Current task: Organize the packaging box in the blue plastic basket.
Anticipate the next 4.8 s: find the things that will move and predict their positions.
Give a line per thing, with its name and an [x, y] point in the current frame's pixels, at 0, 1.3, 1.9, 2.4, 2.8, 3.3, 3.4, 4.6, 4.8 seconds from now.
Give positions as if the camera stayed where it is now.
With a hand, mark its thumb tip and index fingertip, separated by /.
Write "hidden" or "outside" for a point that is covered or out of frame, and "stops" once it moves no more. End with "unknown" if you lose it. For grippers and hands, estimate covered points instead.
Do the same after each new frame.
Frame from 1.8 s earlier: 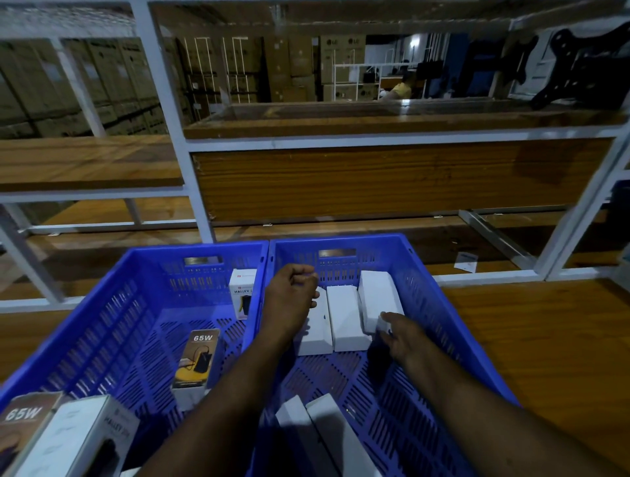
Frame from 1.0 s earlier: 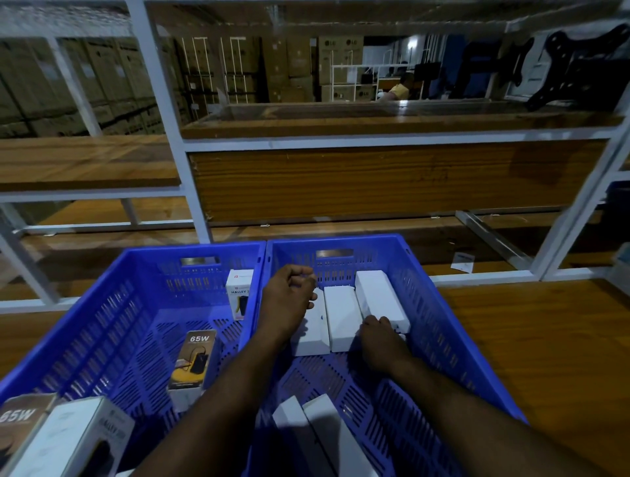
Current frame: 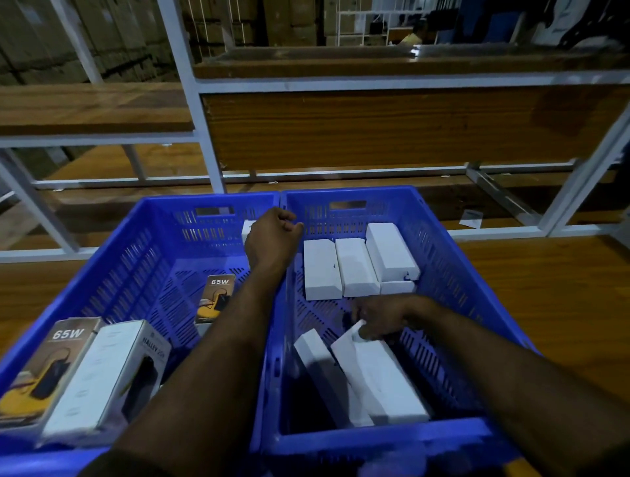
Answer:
plain white box: [379, 376] [356, 253] [368, 249] [337, 223] [346, 243] [374, 228] [363, 222] [359, 257] [357, 256]
left hand: [300, 221]/[292, 217] [354, 234]/[361, 242] [366, 254]/[363, 246] [322, 212]/[308, 208] [351, 233]/[346, 224] [349, 227]/[323, 210] [328, 211]/[300, 200] [369, 285]/[343, 275] [366, 289]/[344, 280]
right hand: [360, 343]/[360, 332] [361, 229]/[359, 214] [385, 218]/[387, 226] [362, 244]/[362, 252] [349, 253]/[347, 252] [393, 222]/[406, 218] [390, 225]/[393, 224] [363, 274]/[363, 280] [366, 274]/[366, 278]

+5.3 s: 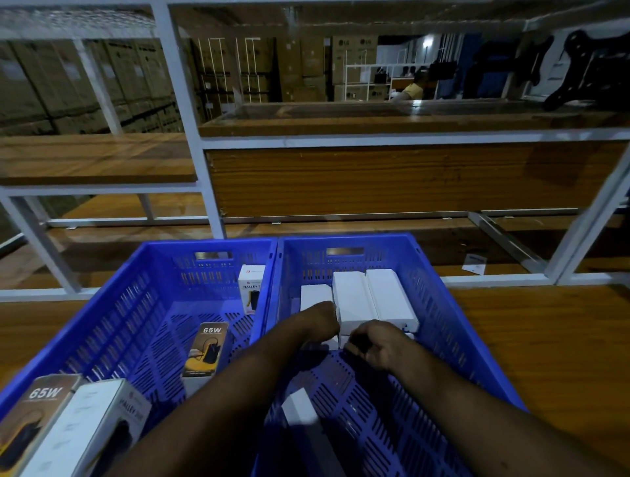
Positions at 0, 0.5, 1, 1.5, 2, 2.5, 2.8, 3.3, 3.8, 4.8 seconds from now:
plain white box: [311, 433] [311, 433] [318, 462] [318, 350] [331, 312] [310, 288] [329, 306] [330, 308] [362, 284] [320, 307]
left hand: [332, 329]/[330, 323] [293, 265]/[287, 261] [290, 278]/[279, 264] [308, 282]/[297, 266] [324, 272]/[336, 289] [312, 274]/[311, 270] [314, 283]/[326, 289] [329, 296]/[330, 294] [348, 303]/[331, 284] [317, 279]/[289, 260]
right hand: [356, 339]/[351, 333] [328, 354]/[336, 364] [297, 418]/[318, 390] [347, 300]/[354, 297] [372, 277]/[364, 282] [335, 309]/[331, 311] [356, 271]/[326, 298] [333, 303]/[337, 298] [383, 256]/[389, 254] [318, 315]/[319, 317]

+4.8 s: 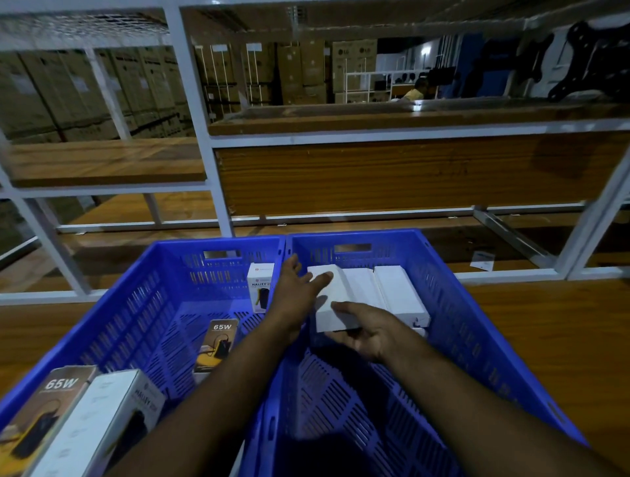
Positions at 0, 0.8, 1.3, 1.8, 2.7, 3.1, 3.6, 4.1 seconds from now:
white and brown 65W product box: [218, 349] [218, 349] [218, 349] [218, 349] [218, 349] [218, 349] [218, 354] [221, 333]

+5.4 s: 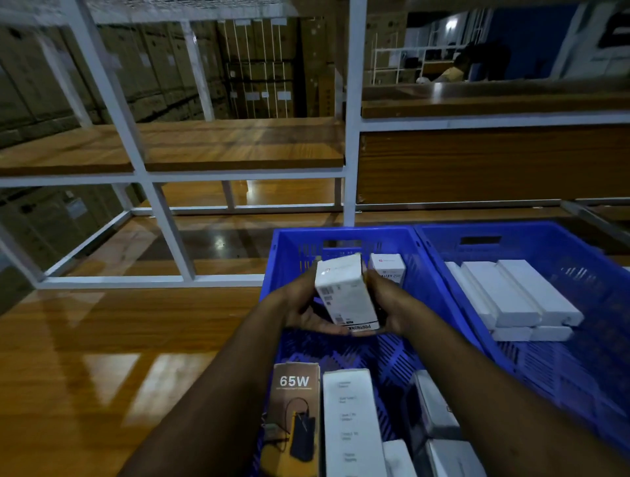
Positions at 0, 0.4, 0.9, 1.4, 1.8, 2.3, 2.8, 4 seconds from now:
white and brown 65W product box: [346, 292] [347, 283] [344, 272] [356, 263] [350, 252] [374, 272] [357, 283] [349, 281]
left hand: [331, 259]/[348, 295] [313, 243]/[336, 290] [322, 247]/[332, 269] [355, 284]/[353, 279] [329, 247]/[342, 257] [347, 258]/[372, 285] [355, 263]/[364, 277] [334, 258]/[322, 258]
right hand: [358, 268]/[344, 294] [353, 267]/[337, 301] [356, 260]/[346, 284] [373, 241]/[371, 245] [386, 224]/[368, 234] [388, 237]/[365, 253] [366, 235]/[380, 262] [346, 273]/[354, 246]

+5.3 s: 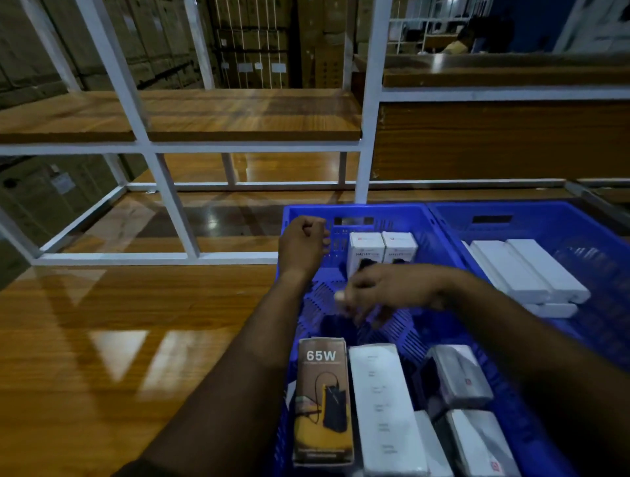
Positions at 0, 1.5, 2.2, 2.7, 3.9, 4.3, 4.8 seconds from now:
white and brown 65W product box: [385, 409] [369, 249] [375, 256] [361, 252] [332, 244] [332, 258] [331, 248]
left hand: [320, 222]/[327, 228] [350, 232]/[364, 242] [352, 219]/[380, 238] [350, 215]/[374, 236] [290, 232]/[274, 217] [295, 232]/[284, 218] [296, 229]/[294, 221]
right hand: [335, 303]/[346, 313] [401, 225]/[388, 227] [394, 210]/[378, 227] [397, 219]/[384, 220] [336, 245]/[331, 218] [350, 261]/[336, 238] [334, 264]/[341, 252]

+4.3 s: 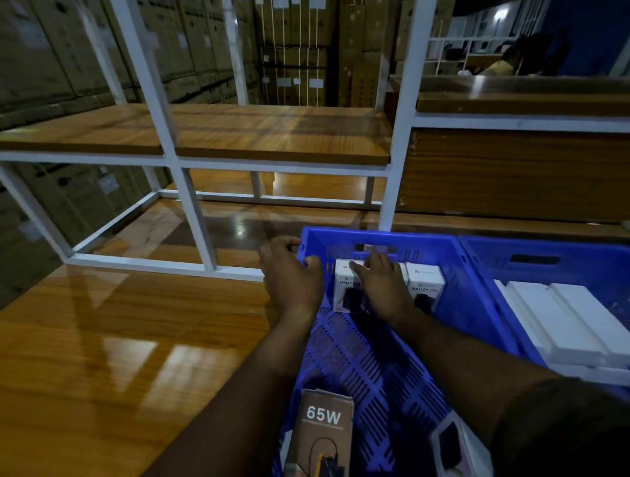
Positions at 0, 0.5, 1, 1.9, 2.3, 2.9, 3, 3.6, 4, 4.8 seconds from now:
white and brown 65W product box: [320, 436] [320, 436] [329, 465] [413, 322] [420, 312] [398, 292] [399, 288] [414, 296] [411, 308] [421, 309]
left hand: [310, 259]/[300, 243] [311, 257]/[310, 248] [325, 257]/[326, 251] [411, 293]/[402, 307] [424, 283]/[417, 296] [389, 254]/[408, 271] [391, 258]/[409, 273] [406, 255]/[419, 281] [414, 265]/[413, 282] [335, 250]/[338, 266]
right hand: [368, 291]/[356, 265] [349, 298]/[358, 284] [279, 441]/[306, 423] [400, 284]/[409, 286] [426, 255]/[417, 270] [436, 256]/[416, 260] [433, 255]/[426, 252] [419, 265]/[429, 257] [417, 302]/[424, 261] [431, 307]/[429, 279]

